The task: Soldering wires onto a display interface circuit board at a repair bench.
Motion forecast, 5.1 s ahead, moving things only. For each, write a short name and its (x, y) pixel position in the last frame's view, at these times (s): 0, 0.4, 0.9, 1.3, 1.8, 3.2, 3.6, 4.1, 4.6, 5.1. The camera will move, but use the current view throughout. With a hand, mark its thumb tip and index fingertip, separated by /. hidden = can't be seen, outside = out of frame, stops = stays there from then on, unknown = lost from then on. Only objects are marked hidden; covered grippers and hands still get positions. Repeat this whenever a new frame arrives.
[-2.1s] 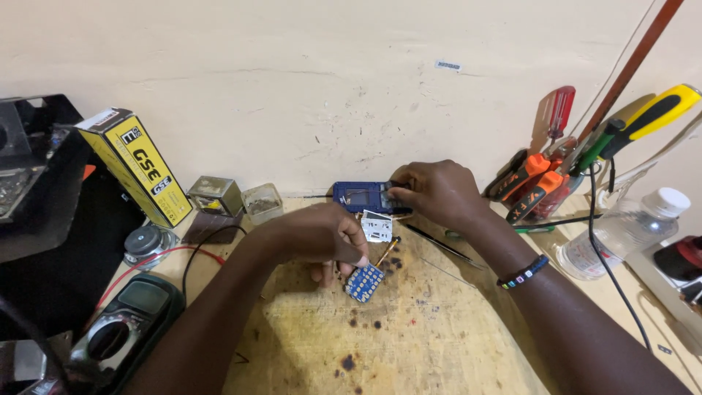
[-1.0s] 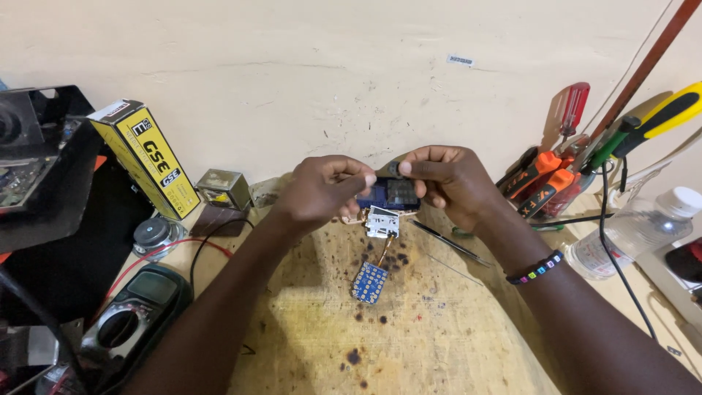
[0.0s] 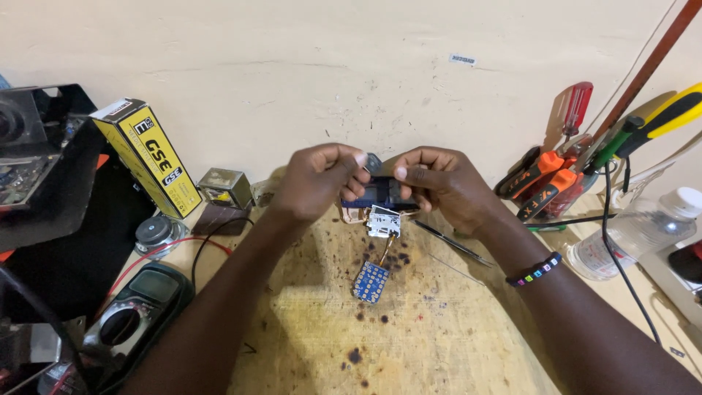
small round black speaker with wires: (373, 162) (375, 166) (364, 157) (379, 191) hidden (359, 204) (357, 208) (361, 208) stops
left hand: (354, 160)/(365, 162) (362, 163)/(370, 161) (352, 156)/(360, 155) (368, 181)/(372, 173) (369, 182)/(375, 177) (381, 179)/(384, 163) (373, 177)/(382, 172) (379, 175)/(386, 170) (382, 174)/(389, 170) (376, 170)/(383, 167)
right hand: (397, 173)/(394, 170) (385, 192)/(377, 186) (389, 181)/(385, 180) (390, 186)/(387, 181) (392, 185)/(386, 168) (396, 177)/(394, 170) (392, 177)/(388, 169) (393, 178)/(390, 169) (395, 174)/(390, 172) (394, 171)/(392, 160)

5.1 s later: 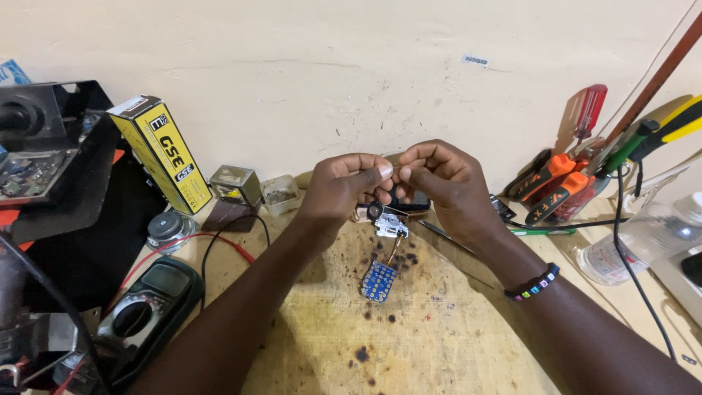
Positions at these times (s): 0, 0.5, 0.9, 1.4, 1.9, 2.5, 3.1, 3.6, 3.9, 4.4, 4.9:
small round black speaker with wires: (374, 210) (376, 213) (365, 207) (362, 211) (359, 215) hidden hidden hidden hidden hidden hidden
black corded soldering iron: (10, 116) (10, 116) (10, 116) (10, 116) (10, 116) (10, 116) (5, 123) (58, 3) (437, 94) (467, 175) (461, 183)
left hand: (386, 170)/(393, 168) (393, 174)/(398, 172) (384, 174)/(390, 171) (385, 185)/(394, 186) (378, 186)/(387, 187) (369, 180)/(377, 177) (286, 174)/(294, 177) (343, 210)/(345, 221) (355, 219)/(367, 237) (361, 268)/(377, 255) (370, 280)/(362, 257)
right hand: (404, 172)/(401, 161) (401, 176)/(401, 171) (408, 173)/(401, 162) (400, 188)/(393, 179) (409, 176)/(403, 175) (393, 165)/(392, 158) (15, 134)/outside outside/(77, 27) (459, 60)/(464, 68) (476, 157)/(467, 173) (456, 174)/(451, 175)

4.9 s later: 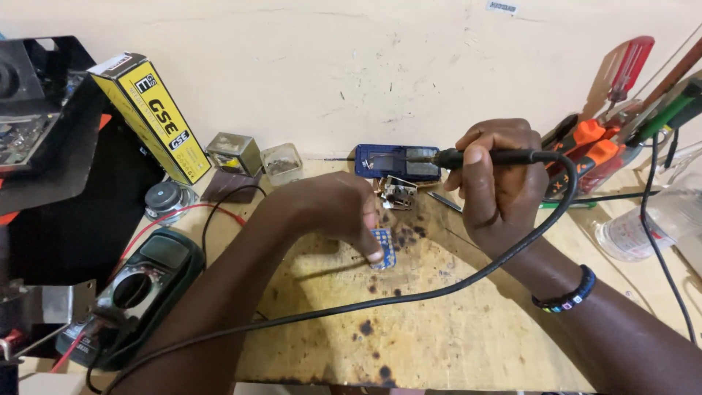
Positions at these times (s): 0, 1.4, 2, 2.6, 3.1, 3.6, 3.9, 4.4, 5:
black corded soldering iron: (483, 158) (455, 183) (451, 170) (460, 140) (456, 173) stops
left hand: (377, 260)/(368, 236) (354, 232)/(353, 234) (351, 222)/(348, 224) (344, 227)/(332, 216) (352, 224)/(333, 221) (345, 222)/(344, 226) (347, 222)/(345, 226) (350, 223)/(348, 224) (352, 223)/(353, 226)
right hand: (478, 148)/(471, 149) (448, 173)/(429, 206) (458, 154)/(442, 161) (448, 149)/(470, 130) (445, 186)/(452, 168) (435, 191)/(445, 170) stops

